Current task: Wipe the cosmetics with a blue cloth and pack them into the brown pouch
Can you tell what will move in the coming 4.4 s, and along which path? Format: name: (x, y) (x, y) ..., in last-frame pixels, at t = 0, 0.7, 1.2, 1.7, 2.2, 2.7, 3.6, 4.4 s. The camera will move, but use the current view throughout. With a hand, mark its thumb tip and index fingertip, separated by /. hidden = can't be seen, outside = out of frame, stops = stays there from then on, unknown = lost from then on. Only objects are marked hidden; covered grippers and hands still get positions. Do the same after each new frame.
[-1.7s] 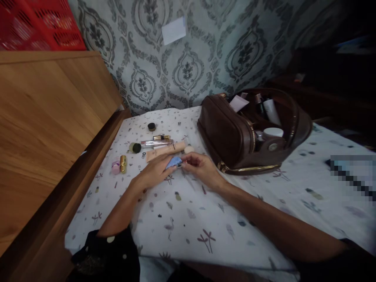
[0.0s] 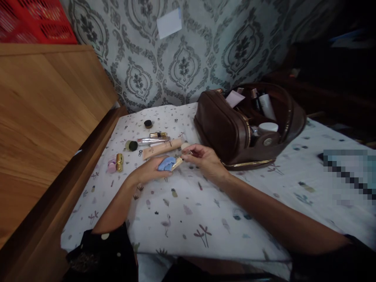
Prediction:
blue cloth: (167, 164) (165, 161) (162, 165) (157, 161) (159, 161) (158, 161) (158, 163) (162, 166)
cream cosmetic tube with silver cap: (176, 164) (184, 165) (187, 171) (179, 163) (181, 162) (179, 161) (176, 159) (178, 165)
left hand: (173, 174)/(175, 166) (172, 152)/(171, 163) (168, 155)/(171, 153) (165, 153)/(165, 151) (166, 153)/(166, 152) (167, 156)/(167, 149) (165, 152)/(158, 148) (172, 158)/(167, 153)
right hand: (181, 157)/(184, 153) (181, 156)/(182, 161) (176, 160)/(173, 170) (176, 164)/(176, 161) (181, 165)/(182, 163) (178, 161)/(179, 166) (176, 167)/(177, 164) (180, 162)/(176, 171)

